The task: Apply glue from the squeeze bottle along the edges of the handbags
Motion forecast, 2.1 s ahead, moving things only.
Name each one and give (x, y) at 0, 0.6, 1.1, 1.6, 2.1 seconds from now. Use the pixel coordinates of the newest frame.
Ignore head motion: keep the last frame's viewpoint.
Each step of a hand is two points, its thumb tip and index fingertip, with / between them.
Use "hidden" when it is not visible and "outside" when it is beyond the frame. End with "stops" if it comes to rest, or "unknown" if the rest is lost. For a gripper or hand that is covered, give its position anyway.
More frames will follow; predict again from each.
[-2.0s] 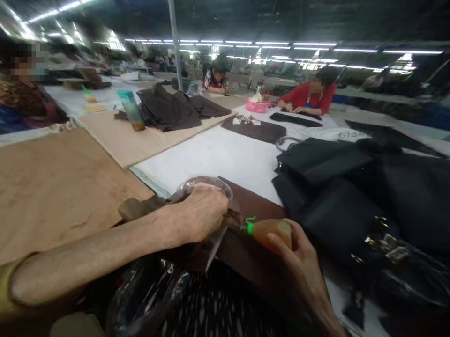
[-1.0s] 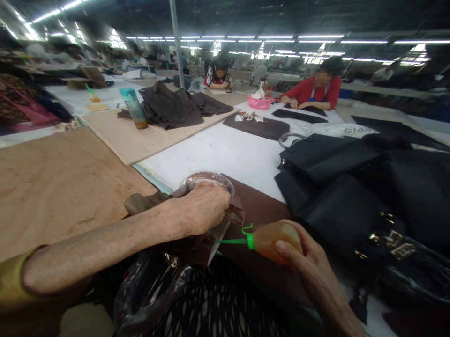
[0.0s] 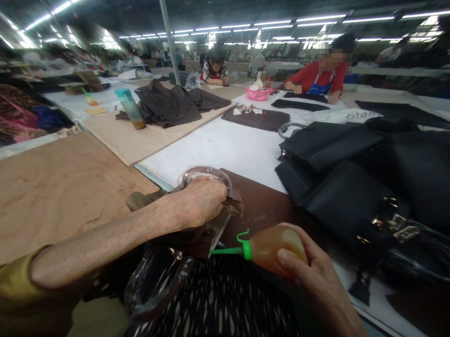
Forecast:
glue squeeze bottle with green nozzle: (276, 249) (277, 254) (273, 258) (279, 263) (272, 229)
right hand: (278, 245)/(277, 229) (278, 245)/(270, 242) (276, 248)/(269, 246) (280, 257)/(281, 241) (273, 229)/(283, 217)

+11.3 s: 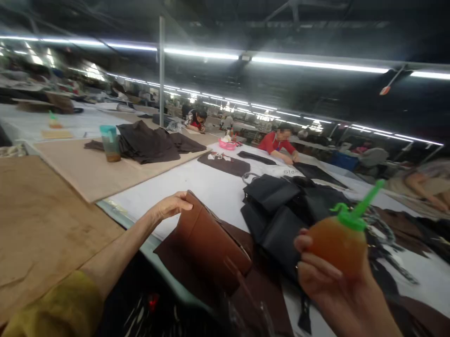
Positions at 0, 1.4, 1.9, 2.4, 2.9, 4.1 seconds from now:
glue squeeze bottle with green nozzle: hidden (282, 222) (286, 227) (287, 213) (272, 194) (283, 205)
brown handbag with wrapped handles: (210, 245) (188, 235) (202, 244) (220, 271) (235, 262) (218, 254)
left hand: (193, 209)/(198, 205) (166, 226)/(176, 219) (174, 209)/(177, 205) (190, 250)/(195, 245) (206, 279)/(211, 280) (159, 229)/(159, 229)

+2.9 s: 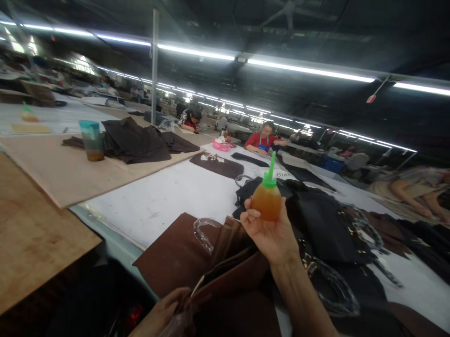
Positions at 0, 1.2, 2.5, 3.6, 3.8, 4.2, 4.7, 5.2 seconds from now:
glue squeeze bottle with green nozzle: (266, 201) (277, 213) (270, 215) (272, 214) (281, 216) (252, 240) (258, 252) (245, 252)
brown handbag with wrapped handles: (225, 276) (206, 268) (215, 274) (219, 273) (219, 271) (151, 292) (121, 316) (116, 327)
left hand: (191, 298)/(198, 297) (139, 241)/(139, 240) (219, 256)/(217, 236) (214, 238)/(224, 231) (215, 226)/(218, 225) (183, 227)/(180, 220) (165, 257)/(162, 249) (161, 265)/(161, 256)
right hand: (281, 198)/(261, 196) (294, 205)/(277, 205) (286, 206)/(267, 205) (288, 208)/(272, 207) (295, 211)/(278, 209) (264, 227)/(243, 229) (257, 255)/(261, 231) (241, 254)/(251, 228)

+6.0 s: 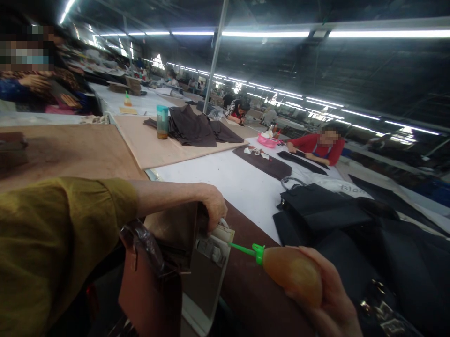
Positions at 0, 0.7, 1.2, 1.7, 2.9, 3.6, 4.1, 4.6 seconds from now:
glue squeeze bottle with green nozzle: (291, 271) (294, 273) (294, 268) (290, 271) (311, 244) (295, 239) (288, 245) (281, 252)
brown handbag with wrapped handles: (174, 269) (180, 266) (183, 265) (181, 264) (216, 214) (214, 214) (214, 215) hidden
left hand: (208, 237)/(208, 228) (210, 235)/(211, 230) (212, 233)/(213, 227) (212, 232)/(214, 228) (238, 197)/(240, 196) (236, 199)/(239, 197) (235, 199)/(238, 198) unknown
right hand: (290, 283)/(300, 252) (293, 282)/(305, 252) (291, 275)/(303, 247) (289, 280)/(301, 252) (309, 249)/(324, 232) (295, 243)/(306, 227) (288, 251)/(298, 234) (277, 257)/(288, 239)

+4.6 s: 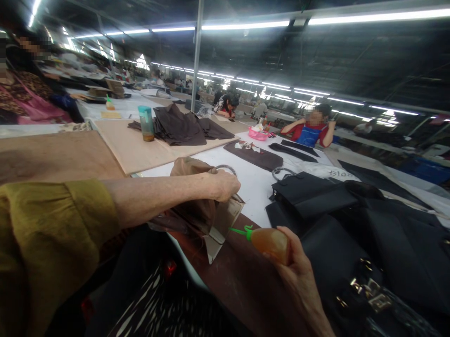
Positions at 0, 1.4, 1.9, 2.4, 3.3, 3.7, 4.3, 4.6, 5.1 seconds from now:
glue squeeze bottle with green nozzle: (270, 244) (261, 259) (260, 260) (259, 267) (265, 260) (258, 261) (258, 264) (259, 265) (260, 270)
brown handbag with wrapped handles: hidden (172, 252) hidden hidden (171, 277) (168, 284) (164, 289) (163, 291) (163, 294)
right hand: (266, 250)/(278, 230) (264, 263)/(270, 245) (261, 264)/(268, 246) (260, 270)/(268, 252) (266, 261)/(273, 247) (260, 266)/(268, 246) (258, 266)/(267, 249) (260, 267)/(266, 252) (261, 270)/(266, 257)

